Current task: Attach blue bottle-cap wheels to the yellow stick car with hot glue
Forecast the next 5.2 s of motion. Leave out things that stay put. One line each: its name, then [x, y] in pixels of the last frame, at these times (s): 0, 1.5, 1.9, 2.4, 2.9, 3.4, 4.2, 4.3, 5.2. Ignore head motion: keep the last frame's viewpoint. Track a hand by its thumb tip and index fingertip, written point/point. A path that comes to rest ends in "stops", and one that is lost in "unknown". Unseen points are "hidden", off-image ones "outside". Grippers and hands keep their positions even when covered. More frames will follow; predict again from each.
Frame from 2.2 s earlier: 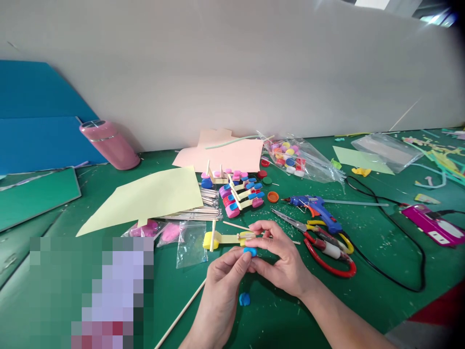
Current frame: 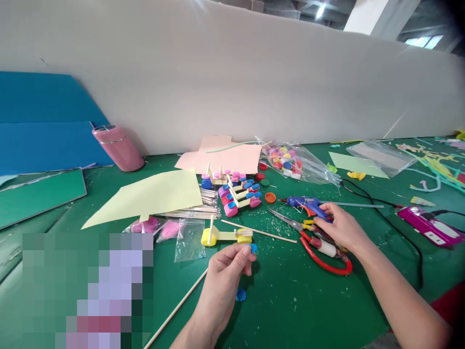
blue hot glue gun: [311, 207] [282, 222] [279, 223] [277, 220] [273, 212] stops
small blue cap: [253, 249] [233, 255] stops
left hand: [253, 247]/[256, 256] [232, 252]/[235, 264] [231, 251]/[233, 265] stops
right hand: [316, 218]/[318, 211] [298, 245]/[294, 239] [297, 245]/[287, 231] [293, 242]/[283, 231] [292, 232]/[282, 218] [292, 234]/[288, 232] [291, 235]/[281, 227] stops

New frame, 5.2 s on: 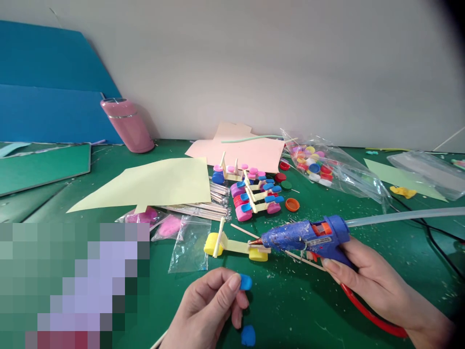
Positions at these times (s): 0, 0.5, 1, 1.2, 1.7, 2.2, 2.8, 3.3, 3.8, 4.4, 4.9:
blue hot glue gun: [315, 237] [314, 235] [322, 235] [338, 216] [353, 223] [346, 222] stops
small blue cap: [246, 282] [246, 282] [245, 282] [245, 282] [246, 283] [246, 284] [248, 285] [265, 236] [255, 239] [250, 243] [249, 242]
left hand: [244, 271]/[245, 299] [242, 275]/[245, 301] [241, 274]/[244, 297] [242, 275]/[243, 299] [243, 274]/[247, 296] [242, 276]/[248, 298] [244, 278]/[248, 306] [249, 286]/[255, 295] [250, 299]/[261, 290] [252, 301]/[260, 287] [250, 300]/[258, 286]
right hand: [325, 262]/[308, 246] [323, 259]/[307, 240] [336, 259]/[321, 251] [355, 240]/[340, 233] [366, 239]/[355, 230] [366, 230]/[365, 220] [251, 302]/[244, 276] [266, 246]/[261, 235] [259, 246]/[251, 237] [254, 249]/[247, 239] [253, 249]/[247, 239]

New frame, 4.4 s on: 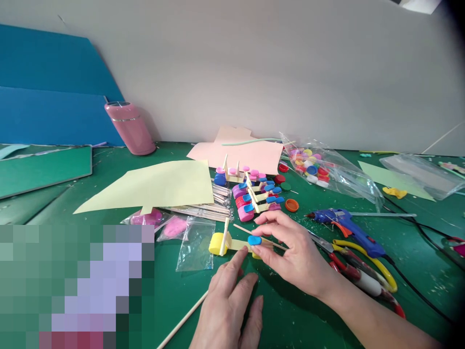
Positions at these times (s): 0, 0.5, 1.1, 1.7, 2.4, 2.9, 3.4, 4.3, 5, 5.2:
right hand: [259, 246]/[251, 237] [257, 246]/[251, 237] [257, 247]/[250, 233] [256, 244]/[249, 234] [256, 244]/[249, 235] [257, 250]/[251, 227] [260, 244]/[251, 230] [256, 245]/[248, 235] stops

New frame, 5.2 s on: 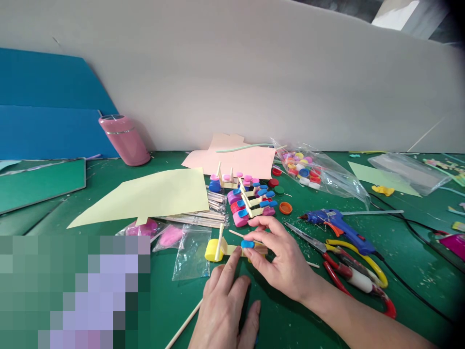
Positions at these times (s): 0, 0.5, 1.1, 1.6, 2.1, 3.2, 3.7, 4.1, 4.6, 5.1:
left hand: [250, 299]/[255, 289] [251, 299]/[254, 289] [251, 298]/[255, 289] [251, 301]/[255, 289] [252, 296]/[255, 287] [251, 280]/[252, 237] [249, 276]/[254, 234] stops

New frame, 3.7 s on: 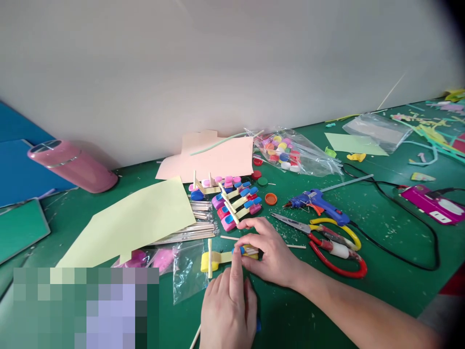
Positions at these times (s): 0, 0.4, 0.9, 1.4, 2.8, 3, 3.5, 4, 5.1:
left hand: [244, 282]/[241, 247] [244, 282]/[244, 246] [245, 281]/[243, 246] [245, 281]/[243, 246] [244, 282]/[242, 248] [244, 282]/[242, 248] [245, 283]/[241, 248] [243, 285]/[227, 250] [245, 283]/[232, 250]
right hand: [240, 258]/[236, 249] [240, 259]/[236, 250] [237, 259]/[234, 249] [237, 258]/[235, 251] [238, 259]/[234, 248] [239, 258]/[234, 250] [239, 260]/[236, 253] [244, 267]/[237, 241] [245, 255]/[238, 250]

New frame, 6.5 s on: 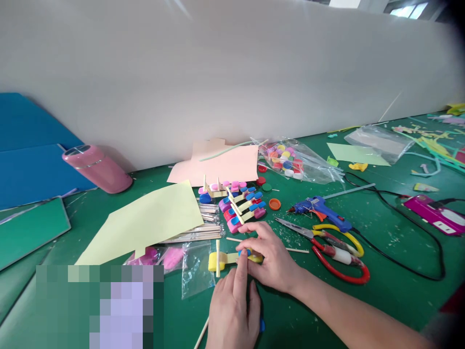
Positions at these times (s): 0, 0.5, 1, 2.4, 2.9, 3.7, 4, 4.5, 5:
left hand: [249, 284]/[248, 250] [249, 283]/[247, 251] [246, 283]/[233, 252] [244, 278]/[237, 250] [245, 278]/[241, 255] [245, 277]/[240, 253] [245, 277]/[240, 253] [245, 278]/[240, 252] [248, 281]/[243, 254]
right hand: [243, 258]/[236, 252] [244, 258]/[237, 251] [241, 264]/[238, 247] [254, 258]/[248, 247] [249, 258]/[245, 250] [252, 251]/[247, 250] [252, 251]/[247, 251] [252, 252]/[246, 247] [245, 261]/[242, 251]

